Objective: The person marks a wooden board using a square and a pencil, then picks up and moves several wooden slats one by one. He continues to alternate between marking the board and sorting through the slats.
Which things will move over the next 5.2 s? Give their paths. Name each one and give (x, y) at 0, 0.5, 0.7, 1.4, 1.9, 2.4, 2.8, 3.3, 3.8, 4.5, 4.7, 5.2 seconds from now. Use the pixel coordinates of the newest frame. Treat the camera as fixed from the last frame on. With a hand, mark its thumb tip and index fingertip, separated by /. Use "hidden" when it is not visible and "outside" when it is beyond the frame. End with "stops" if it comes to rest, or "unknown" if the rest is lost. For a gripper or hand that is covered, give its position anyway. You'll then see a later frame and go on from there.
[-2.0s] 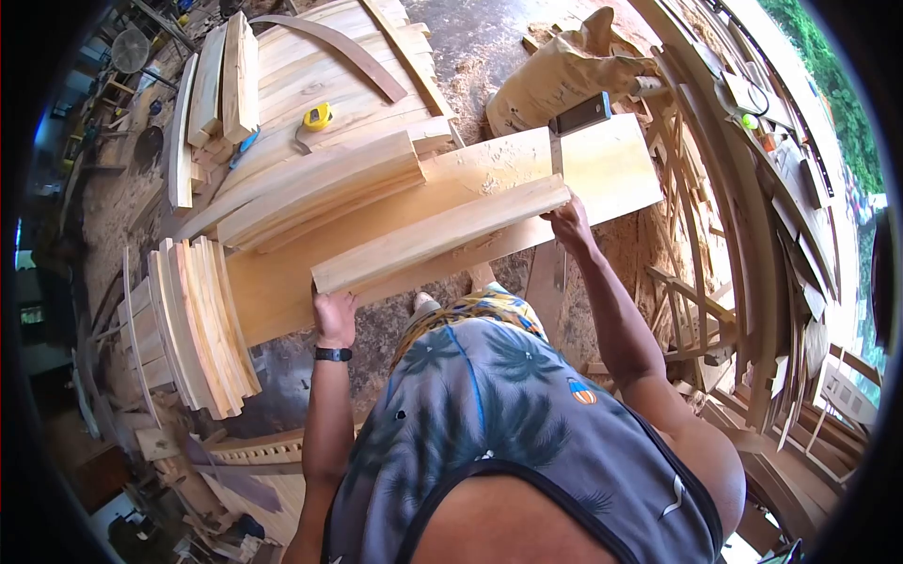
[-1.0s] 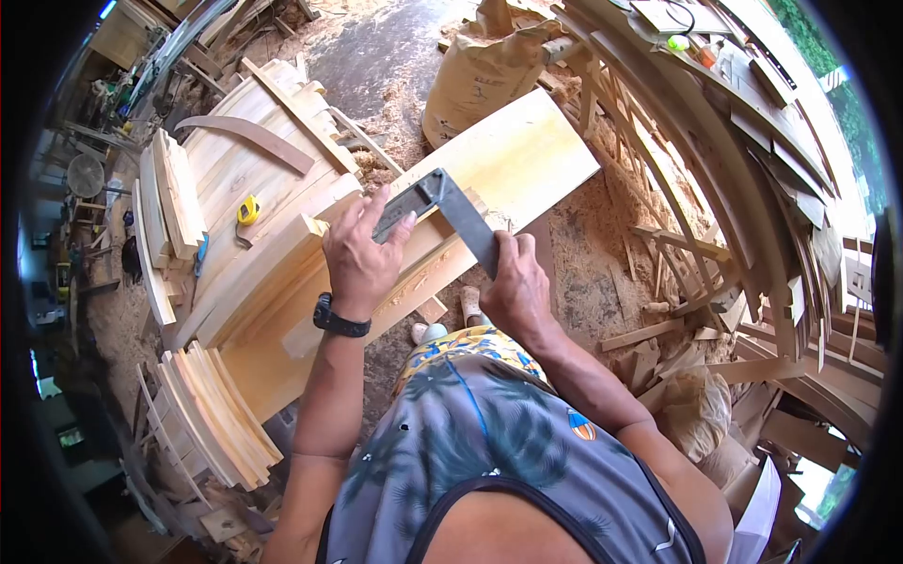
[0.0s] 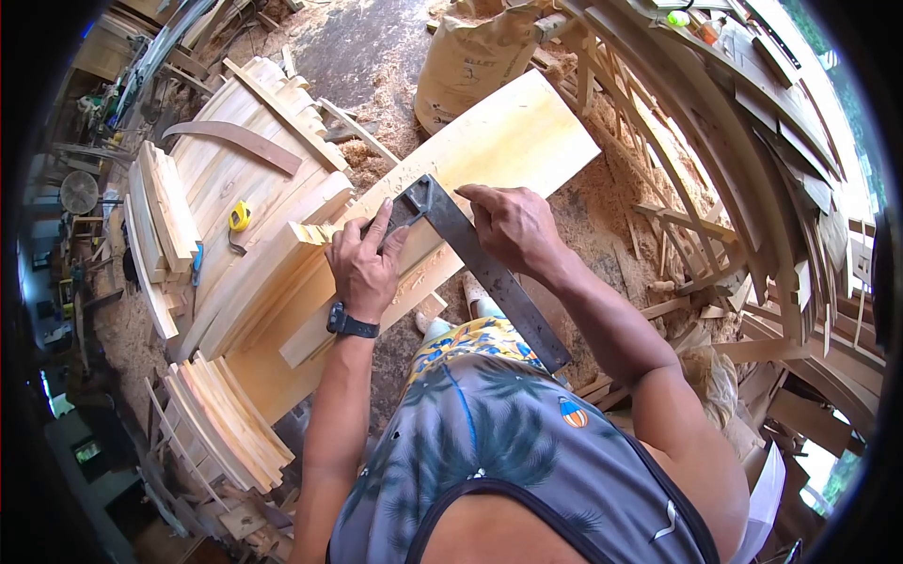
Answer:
metal try square: (454, 228) (454, 228) (454, 227) (469, 197) (524, 166) (469, 208) (453, 227) (459, 236) (458, 235) (460, 236) (458, 236) (538, 163)
short pencil: (457, 193) (450, 195) (455, 201) hidden hidden hidden hidden (501, 248) (460, 201) (496, 247) hidden hidden
pale wooden slat: (401, 261) (401, 261) (401, 261) (401, 261) (300, 384) (310, 335) (284, 379) stops
pale wooden slat: hidden hidden hidden hidden (407, 264) (407, 264) (407, 264) (407, 264) (407, 264) (407, 264) (407, 264) (361, 331)
right hand: (479, 204)/(465, 191) (471, 202)/(459, 194) (477, 208)/(465, 200) (499, 248)/(503, 235) (536, 217)/(540, 202) (492, 255)/(496, 239) (489, 271)/(495, 252) (511, 251)/(507, 243) (479, 209)/(471, 198) (512, 260)/(506, 257) (490, 276)/(491, 273) (553, 222)/(556, 209)

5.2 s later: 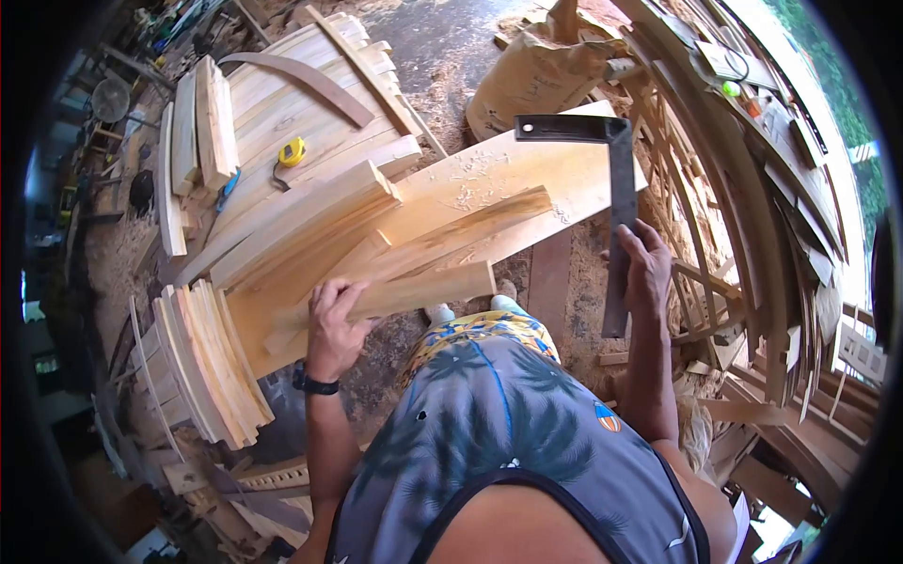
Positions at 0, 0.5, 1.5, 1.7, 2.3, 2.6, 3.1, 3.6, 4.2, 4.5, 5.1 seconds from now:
metal try square: (621, 172) (616, 171) (531, 225) (529, 224) (528, 222) (530, 223) (545, 202) (585, 191) (527, 216) (525, 220) (527, 227)
short pencil: hidden hidden hidden (572, 234) (534, 189) (557, 233) hidden hidden hidden hidden (559, 210)
pale wooden slat: (395, 295) (307, 300) (346, 269) (346, 269) (346, 269) (346, 269) (346, 269) (346, 269) hidden hidden hidden
pale wooden slat: (449, 237) (449, 237) (449, 237) (449, 237) (449, 237) (449, 237) (449, 237) (312, 292) (357, 267) stops
left hand: (372, 316)/(363, 280) (293, 331)/(279, 305) (493, 204)/(479, 177) (495, 205)/(480, 177) (497, 203)/(480, 176) (497, 204)/(480, 176) (479, 230)/(446, 187) (295, 330)/(279, 307) (349, 250)/(339, 228) (484, 203)/(471, 182) (493, 207)/(477, 181)
right hand: (624, 222)/(623, 215) (621, 231)/(618, 223) (564, 261)/(560, 251) (581, 244)/(571, 234) (550, 196)/(539, 188) (575, 237)/(562, 237) (569, 240)/(565, 240) (595, 232)/(592, 227) (547, 253)/(546, 248) (547, 258)/(547, 251) (571, 217)/(559, 206)

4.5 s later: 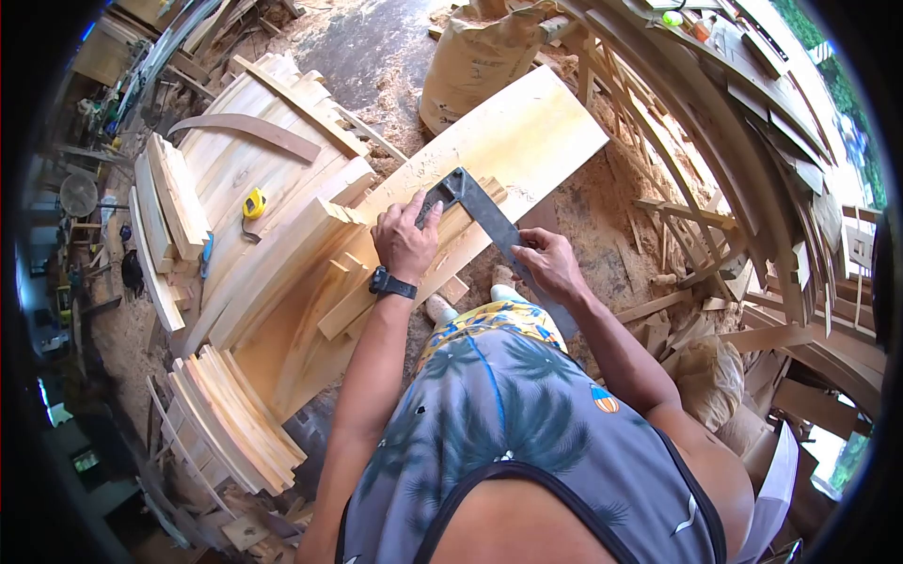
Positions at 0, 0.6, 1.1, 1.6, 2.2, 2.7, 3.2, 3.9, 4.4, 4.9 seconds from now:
metal try square: (484, 211) (488, 218) (487, 217) (489, 217) (557, 146) (508, 180) (487, 219) stops
short pencil: hidden (514, 193) (484, 186) hidden hidden hidden hidden (513, 197) (486, 188) hidden
pale wooden slat: (423, 251) (423, 251) (423, 251) (423, 251) (351, 302) (308, 330) (298, 341) stops
left hand: (438, 207)/(421, 189) (448, 208)/(427, 186) (447, 208)/(426, 187) (445, 207)/(425, 189) (346, 327)/(322, 304) (300, 357)/(282, 331) (442, 216)/(420, 187) (451, 211)/(440, 187) stops
right hand: (516, 244)/(516, 236) (528, 198)/(514, 188) (504, 188)/(489, 184) (526, 246)/(513, 246) (582, 188)/(579, 183) (539, 214)/(536, 211) (517, 247)/(518, 239) (528, 206)/(515, 191) (506, 195)/(490, 187) (531, 234)/(526, 233)

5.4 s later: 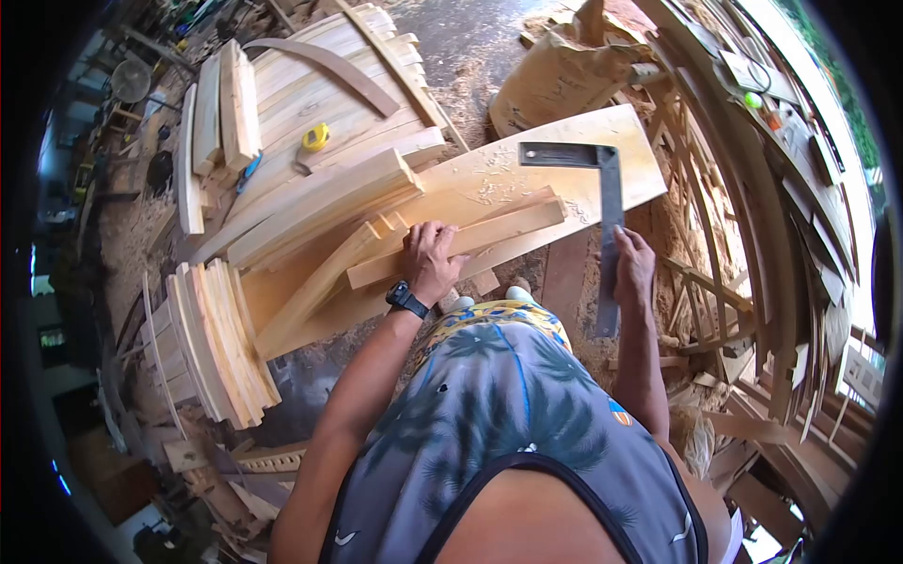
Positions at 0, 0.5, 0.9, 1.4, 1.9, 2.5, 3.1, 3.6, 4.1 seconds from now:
metal try square: (611, 190) (608, 194) (551, 219) (545, 228) stops
short pencil: hidden hidden hidden hidden (575, 215) (558, 216) (557, 207) (556, 201) hidden
pale wooden slat: (459, 241) (323, 280) stops
left hand: (466, 254)/(451, 222) (311, 302)/(295, 279) (409, 246)/(392, 217) (513, 207)/(498, 185) stops
right hand: (616, 225)/(610, 225) (619, 236)/(613, 236) (563, 255)/(563, 252) (568, 255)/(566, 251) (586, 224)/(576, 212) (570, 227)/(569, 231) (578, 249)/(571, 245) (571, 208)/(560, 197) (582, 258)/(575, 257)

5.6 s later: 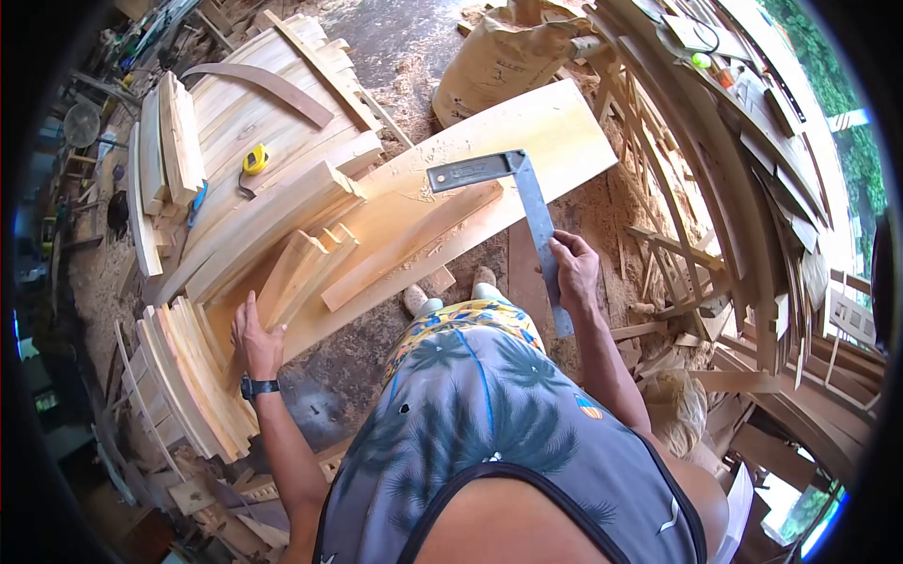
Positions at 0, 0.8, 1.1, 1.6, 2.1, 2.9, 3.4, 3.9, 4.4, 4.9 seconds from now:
metal try square: (531, 195) (487, 214) (485, 214) (485, 214) (485, 212) (494, 199) (563, 154) (533, 178) (484, 202) (484, 210)
short pencil: hidden hidden (534, 196) (503, 174) (498, 176) hidden hidden hidden hidden hidden
tan wooden slat: (412, 244) (412, 244) (412, 244) (412, 244) (412, 244) (412, 244) (394, 277) (270, 303) (261, 308) (261, 308)
left hand: (277, 324)/(250, 289) (450, 197)/(429, 179) (451, 198)/(429, 178) (451, 198)/(428, 179) (453, 196)/(428, 179) (445, 218)/(404, 183) (365, 309)/(348, 275) (258, 335)/(239, 308) (413, 214)/(401, 195) (451, 201)/(439, 180)
right hand: (551, 236)/(549, 231) (529, 229)/(525, 225) (530, 205)/(525, 197) (500, 181)/(494, 175) (502, 182)/(490, 181) (530, 222)/(525, 224) (581, 197)/(579, 194) (557, 217)/(554, 214) (522, 241)/(515, 229) (533, 222)/(526, 218)

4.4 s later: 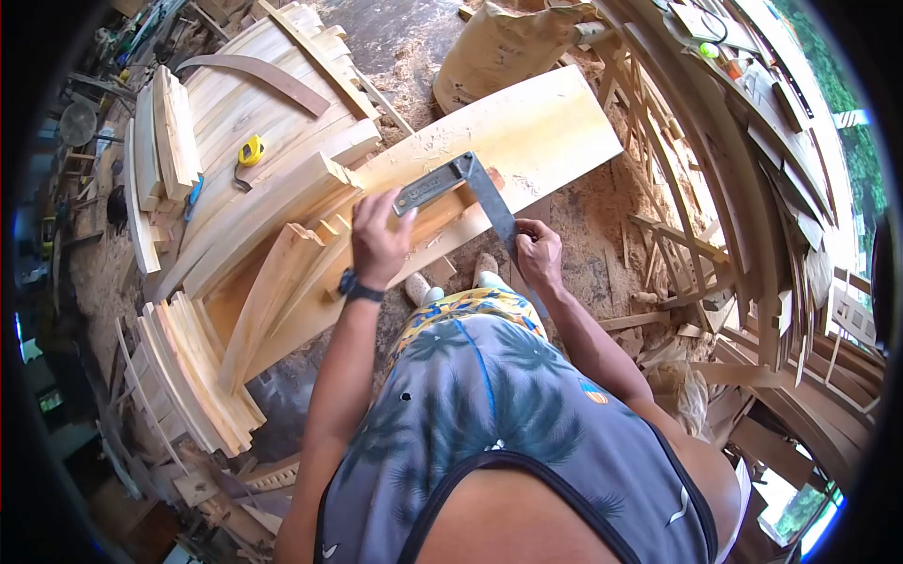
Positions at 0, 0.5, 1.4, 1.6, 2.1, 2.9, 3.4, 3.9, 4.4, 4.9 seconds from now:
metal try square: (485, 192) (485, 200) (485, 200) (487, 201) (486, 196) (553, 132) stops
reddish-brown wooden slat: (427, 230) (427, 230) (427, 230) (427, 230) (427, 230) (362, 264) (258, 289) (259, 299) (268, 293) (296, 277)
left hand: (411, 205)/(399, 186) (451, 190)/(439, 169) (453, 190)/(440, 171) (453, 189)/(440, 169) (450, 189)/(440, 170) (355, 298)/(323, 282) (254, 331)/(231, 311) (243, 333)/(209, 332) (210, 409)/(229, 401) (215, 399)/(237, 372)
right hand: (524, 232)/(517, 219) (535, 213)/(529, 208) (498, 173)/(489, 170) (505, 177)/(490, 172) (525, 233)/(522, 222) (589, 163)/(591, 148) (560, 155)/(558, 142) (536, 164)/(531, 154) (525, 148)/(527, 144) (339, 212)/(344, 215)

